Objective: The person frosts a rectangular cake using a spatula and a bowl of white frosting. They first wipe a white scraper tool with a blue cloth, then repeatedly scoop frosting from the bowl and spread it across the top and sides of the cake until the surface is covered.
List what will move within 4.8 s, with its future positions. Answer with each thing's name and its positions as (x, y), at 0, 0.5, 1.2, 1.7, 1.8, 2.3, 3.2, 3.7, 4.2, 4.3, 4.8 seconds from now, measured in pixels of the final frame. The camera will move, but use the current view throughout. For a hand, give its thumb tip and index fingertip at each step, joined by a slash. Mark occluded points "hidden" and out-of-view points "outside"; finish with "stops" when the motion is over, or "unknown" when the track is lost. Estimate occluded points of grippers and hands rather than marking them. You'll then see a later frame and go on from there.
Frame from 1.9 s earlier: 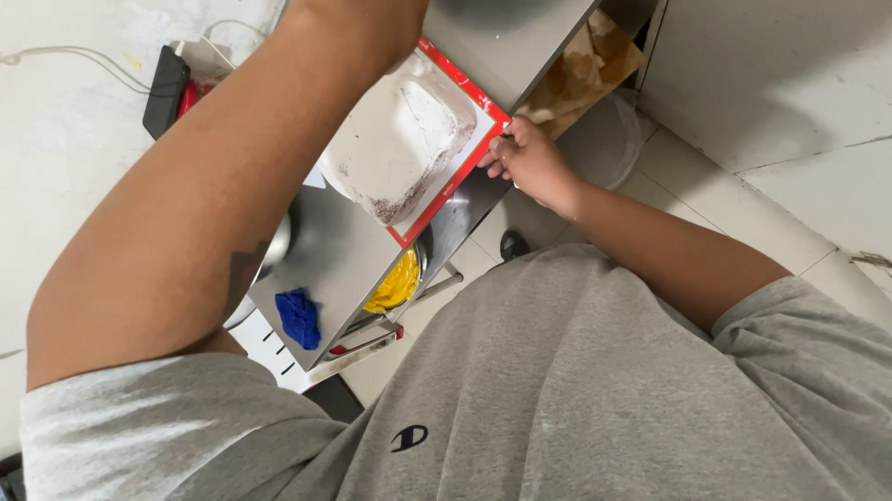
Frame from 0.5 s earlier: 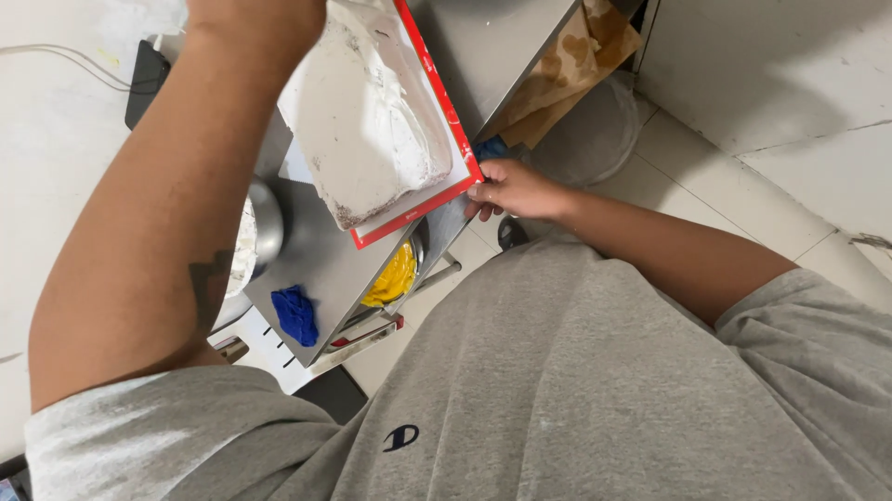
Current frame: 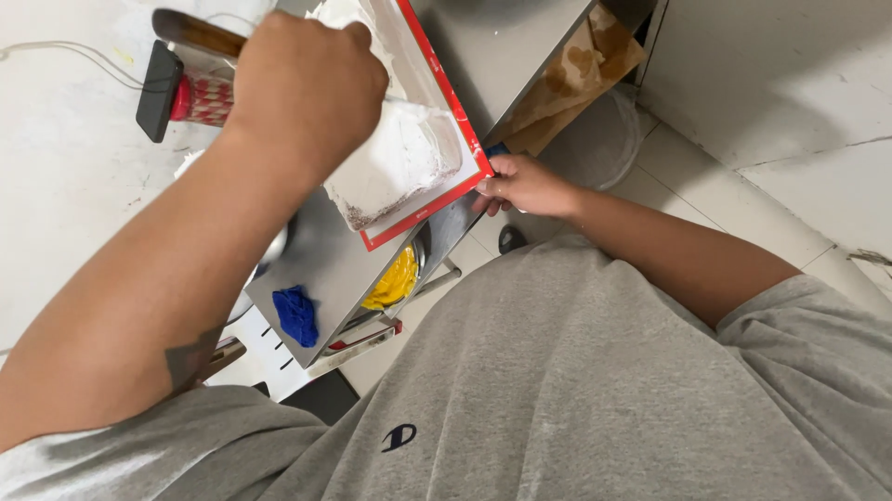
rectangular frosted cake on red-edged board: (383, 128) (388, 128) (408, 122) (413, 118) (418, 123) (373, 108) (373, 108) (373, 108) (373, 108) (373, 108) (387, 104)
wooden-handled icing spatula: (314, 77) (287, 80) (323, 106) (296, 64) (302, 84) (96, 311) (198, 291) (187, 309) (137, 265) (161, 226) (289, 88)
left hand: (345, 86)/(343, 93) (314, 94)/(343, 83) (362, 136)/(346, 144) (333, 106)/(322, 113) (346, 118)/(331, 120) (103, 311)/(96, 282) (202, 299)/(209, 277) (189, 320)/(188, 299) (132, 289)/(132, 262) (150, 256)/(154, 225) (267, 112)/(288, 72)
right hand: (481, 183)/(474, 187) (499, 153)/(487, 156) (511, 100)/(501, 110) (512, 85)/(504, 95) (512, 85)/(505, 94) (534, 58)/(536, 47) (261, 234)/(268, 227) (263, 232)/(267, 210) (466, 201)/(482, 212) (462, 202)/(468, 199) (474, 161)/(470, 158)

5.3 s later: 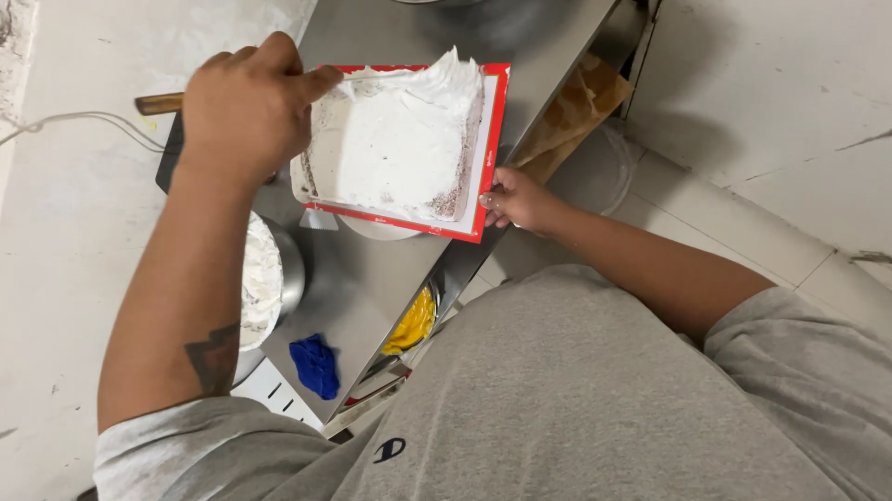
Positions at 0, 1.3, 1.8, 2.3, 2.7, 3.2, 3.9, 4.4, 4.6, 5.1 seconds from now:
rectangular frosted cake on red-edged board: (397, 143) (401, 142) (417, 150) (460, 148) (411, 138) (400, 131) (401, 135) (437, 138) (425, 123) (435, 149)
wooden-handled icing spatula: (300, 89) hidden hidden (409, 101) (326, 83) (324, 74) (338, 114) (386, 111) (364, 129) hidden
right hand: (482, 197)/(479, 193) (483, 199)/(479, 194) (484, 195)/(479, 191) (490, 179)/(481, 176) (492, 175)/(482, 172) (493, 176)/(483, 175) (498, 167)/(485, 154) (496, 169)/(481, 158) (497, 170)/(482, 153) (494, 178)/(482, 142)

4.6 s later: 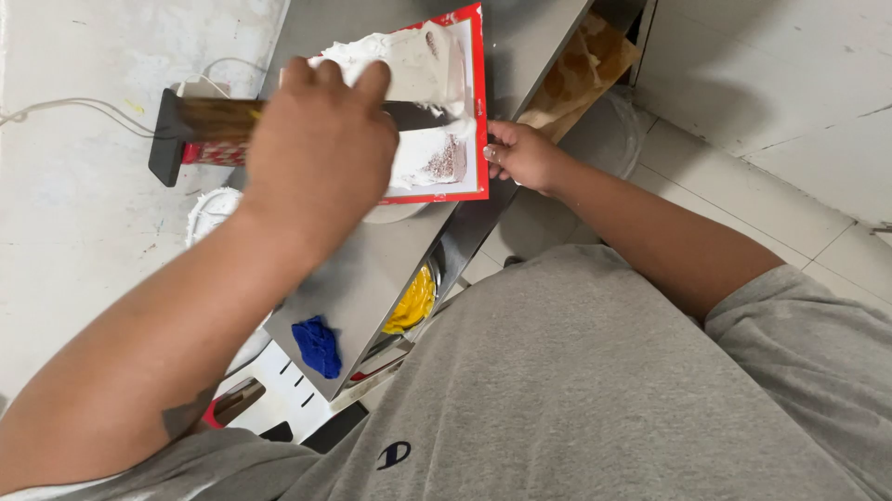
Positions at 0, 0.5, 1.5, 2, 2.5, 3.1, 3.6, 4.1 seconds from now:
rectangular frosted cake on red-edged board: (411, 100) (422, 128) (423, 133) (422, 125) (436, 155) (350, 118) (412, 126) (337, 99)
wooden-handled icing spatula: (328, 117) hidden hidden hidden hidden (396, 97) (378, 72) (360, 48)
left hand: (362, 134)/(350, 139) (411, 43)/(415, 36) unknown
right hand: (486, 148)/(472, 131) (484, 157)/(470, 118) (486, 166)/(471, 119) (486, 166)/(471, 123) (483, 168)/(468, 127) (486, 163)/(465, 142) (500, 161)/(473, 114) (499, 159)/(472, 123)

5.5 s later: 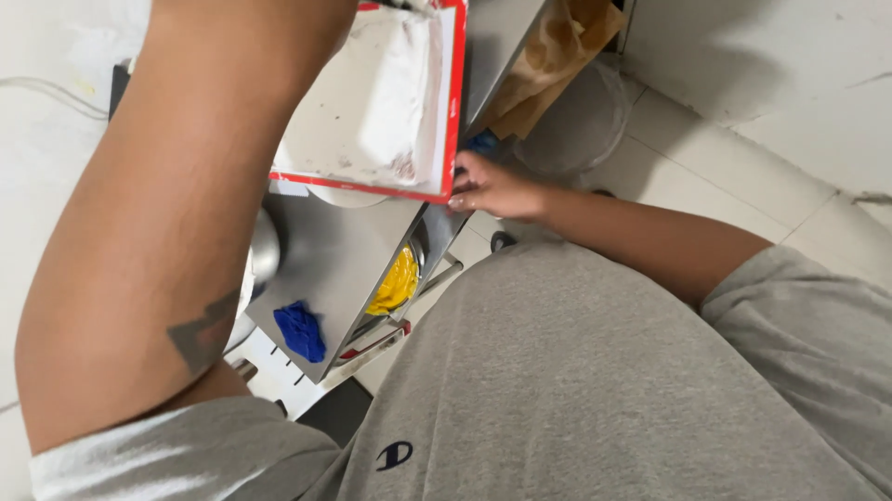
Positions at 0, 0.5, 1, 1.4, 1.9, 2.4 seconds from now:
rectangular frosted cake on red-edged board: (365, 100) (364, 102) (394, 126) (305, 109) (355, 90) (411, 116)
wooden-handled icing spatula: hidden hidden hidden (353, 51) (359, 166) (298, 83)
right hand: (453, 200)/(442, 171) (446, 179)/(433, 165) (447, 180)/(435, 169) (453, 168)/(436, 156) (457, 160)/(441, 152) (469, 166)/(441, 147)

